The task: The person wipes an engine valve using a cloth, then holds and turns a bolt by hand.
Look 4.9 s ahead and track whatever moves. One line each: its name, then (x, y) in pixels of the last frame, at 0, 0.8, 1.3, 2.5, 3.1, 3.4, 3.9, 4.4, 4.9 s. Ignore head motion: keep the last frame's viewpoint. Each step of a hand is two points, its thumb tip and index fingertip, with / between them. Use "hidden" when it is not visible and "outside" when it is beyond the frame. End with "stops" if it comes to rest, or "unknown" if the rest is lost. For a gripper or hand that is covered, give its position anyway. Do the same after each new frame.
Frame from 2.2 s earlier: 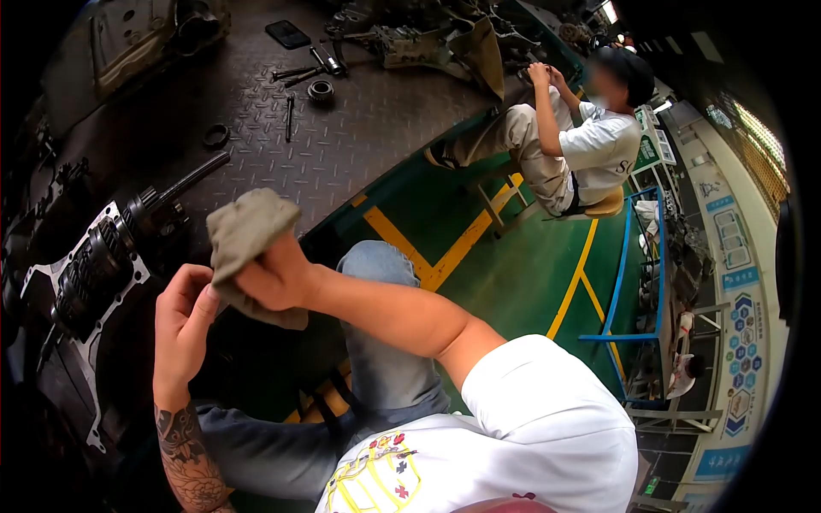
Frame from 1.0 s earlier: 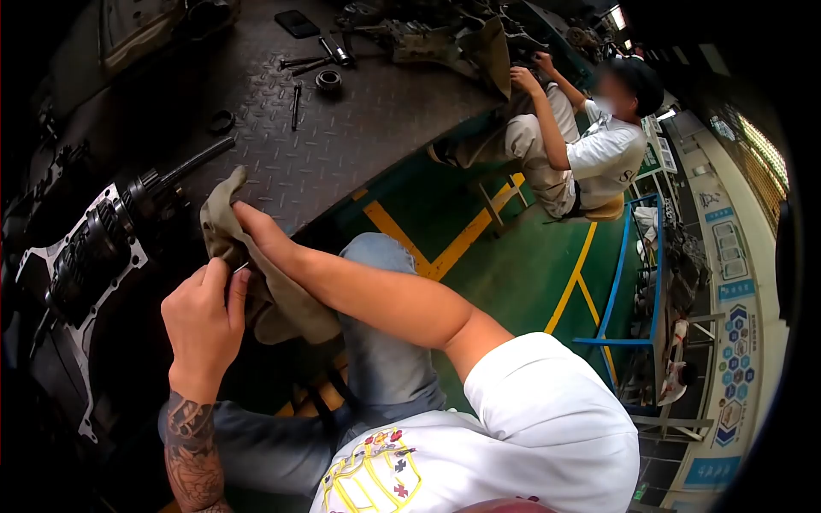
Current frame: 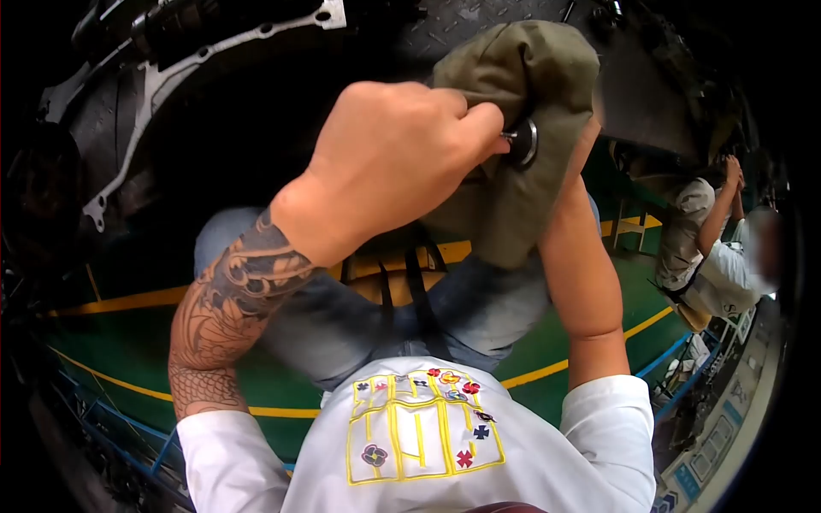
olive green cloth: (526, 122) (531, 114) (539, 109) (514, 127) (502, 135) (498, 136) (496, 130) (477, 128) (472, 141)
steel engine valve: (518, 140) (523, 152) (515, 143) (460, 131) (459, 150) (449, 107) (441, 60) (439, 45) (421, 48)
left hand: (491, 147)/(454, 136) (492, 155)/(455, 144) (480, 150)/(442, 140) (429, 125)/(407, 123) (430, 140)/(410, 135) (419, 109)/(401, 106) (420, 65)/(395, 72) (420, 50)/(393, 62) (429, 57)/(408, 53)
right hand: (595, 79)/(534, 52) (507, 93)/(522, 43) (560, 73)/(520, 45) (566, 71)/(511, 38) (558, 79)/(491, 44) (560, 79)/(484, 51) (522, 57)/(467, 41) (490, 38)/(434, 35) (467, 42)/(438, 39)

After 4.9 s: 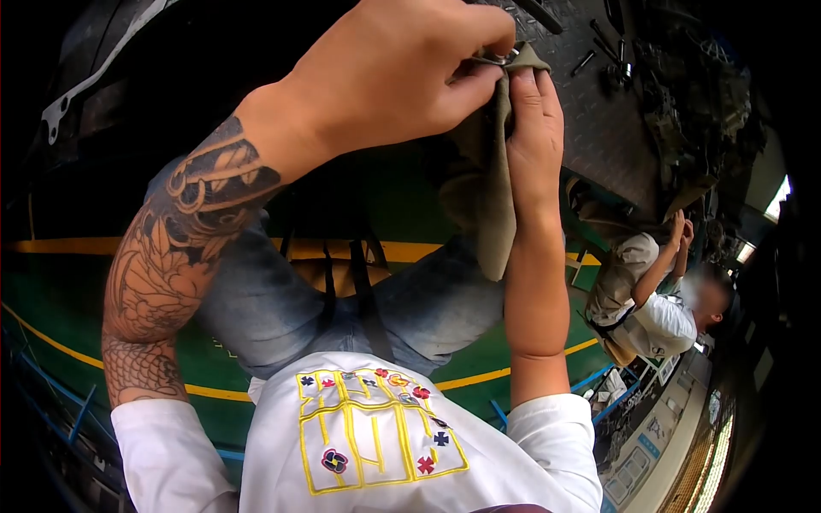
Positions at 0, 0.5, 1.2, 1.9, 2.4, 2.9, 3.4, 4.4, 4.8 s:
olive green cloth: (490, 154) (480, 143) (478, 168) (454, 170) (462, 185) (471, 180) (480, 172) (480, 181) (491, 167)
steel engine valve: (500, 56) (483, 36) (492, 88) (508, 94) (519, 99) (531, 87) (520, 97) (495, 121) (473, 85)
left hand: (504, 68)/(486, 55) (525, 53)/(483, 53) (513, 96)/(479, 92) (507, 96)/(467, 92) (521, 110)/(470, 98) (517, 104)/(476, 90) (540, 105)/(484, 87) (522, 84)/(461, 85) (494, 61)/(460, 53)
right hand: (523, 65)/(494, 51) (511, 78)/(497, 63) (500, 88)/(475, 90) (475, 84)/(443, 78) (479, 73)/(449, 73) (476, 87)/(448, 89) (553, 80)/(501, 56) (550, 85)/(499, 67) (553, 109)/(518, 91)

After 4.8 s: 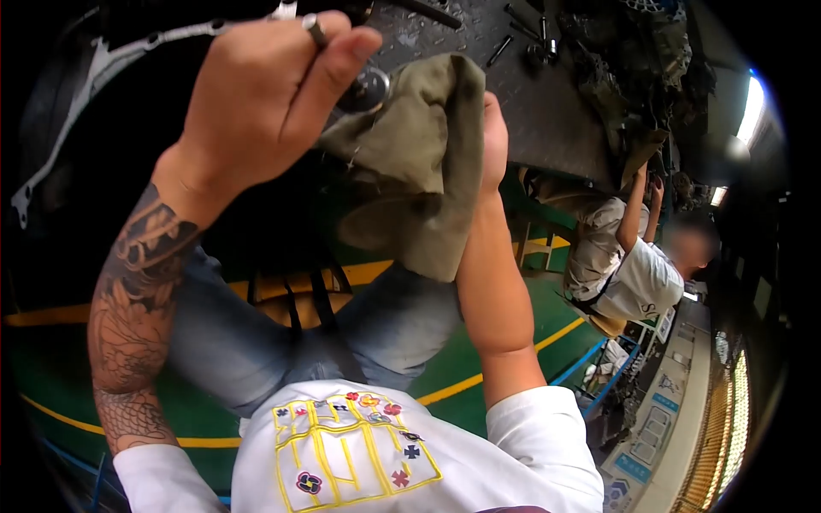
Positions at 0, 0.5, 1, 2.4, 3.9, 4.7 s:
olive green cloth: (417, 160) (420, 123) outside outside outside hidden
steel engine valve: (353, 77) (345, 74) (365, 93) (402, 124) hidden (393, 127)
long dark bolt: (499, 50) (499, 50) (499, 50) (493, 109) (376, 152) (373, 148)
left hand: (361, 48)/(339, 52) (372, 81)/(325, 93) (389, 103)/(345, 102) (418, 118)/(385, 109) (413, 107)/(379, 107) (429, 96)/(399, 79)
right hand: (467, 89)/(428, 80) (461, 88)/(452, 63) outside (489, 151)/(469, 168) (353, 187)/(345, 192) (353, 182)/(349, 202)

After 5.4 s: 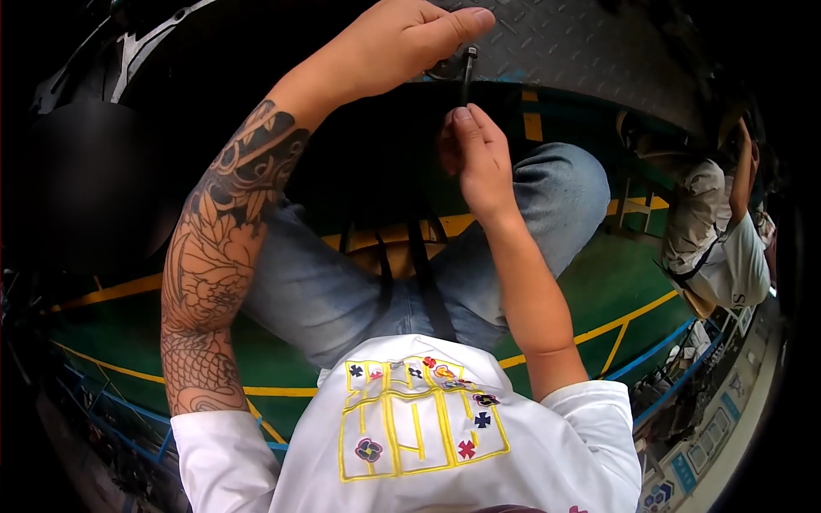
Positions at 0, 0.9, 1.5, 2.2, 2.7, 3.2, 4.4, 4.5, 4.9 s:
steel engine valve: (446, 63) (436, 67) (437, 67) (435, 68) stops
long dark bolt: (467, 80) (470, 83) (487, 89) (487, 94) (481, 89) (480, 95) (449, 92) (464, 98) (450, 93)
left hand: (485, 20)/(441, 67) (481, 15)/(420, 65) (483, 16)/(419, 64) (482, 14)/(422, 61) (481, 15)/(432, 59) (487, 12)/(468, 44) (490, 15)/(473, 36) stops
right hand: (457, 110)/(446, 134) (465, 118)/(444, 140) (461, 113)/(438, 132) (462, 115)/(437, 136) (456, 115)/(433, 136) (453, 119)/(428, 142) (435, 125)/(417, 135) stops

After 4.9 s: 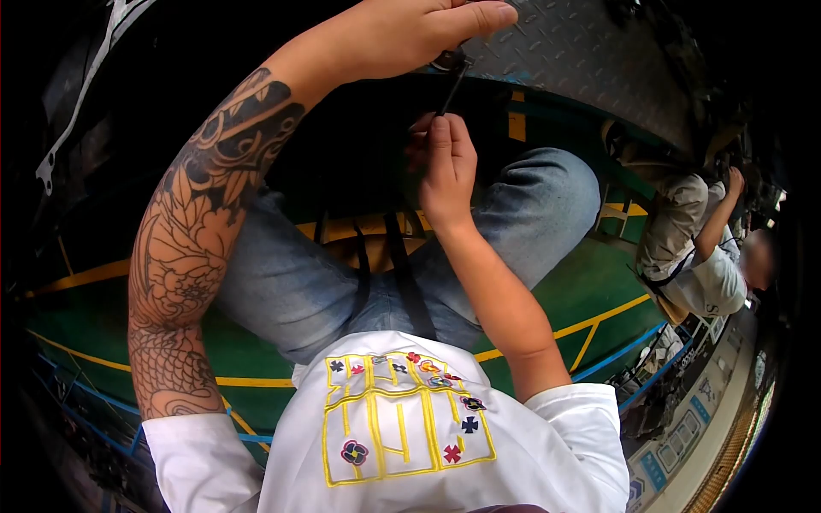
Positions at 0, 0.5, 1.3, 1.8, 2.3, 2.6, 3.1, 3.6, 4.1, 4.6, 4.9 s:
long dark bolt: (453, 87) (458, 85) (461, 100) (463, 108) (447, 106) (470, 122) (456, 104) (480, 121) (456, 99) (456, 97) (460, 103)
left hand: (518, 12)/(496, 31) (515, 11)/(492, 29) (512, 25)/(482, 24) (504, 36)/(470, 36) (502, 34)/(461, 25) (506, 19)/(464, 15) (496, 4)/outside (497, 2)/outside outside outside outside
right hand: (437, 120)/(415, 128) (441, 116)/(419, 125) (436, 123)/(415, 135) (435, 136)/(418, 145) (426, 140)/(411, 144) (437, 152)/(420, 154) (443, 139)/(423, 146) (453, 148)/(430, 150) (448, 135)/(426, 144) stops

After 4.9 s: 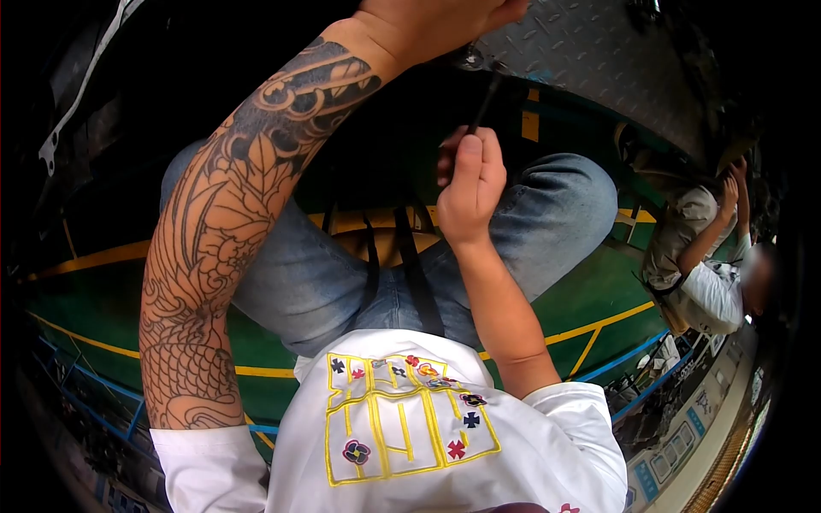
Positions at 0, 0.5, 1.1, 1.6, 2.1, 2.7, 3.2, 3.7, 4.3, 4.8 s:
long dark bolt: (485, 101) (503, 112) (483, 106) (498, 116) (496, 115) (475, 102) (472, 97) (476, 97) (495, 104) (487, 99)

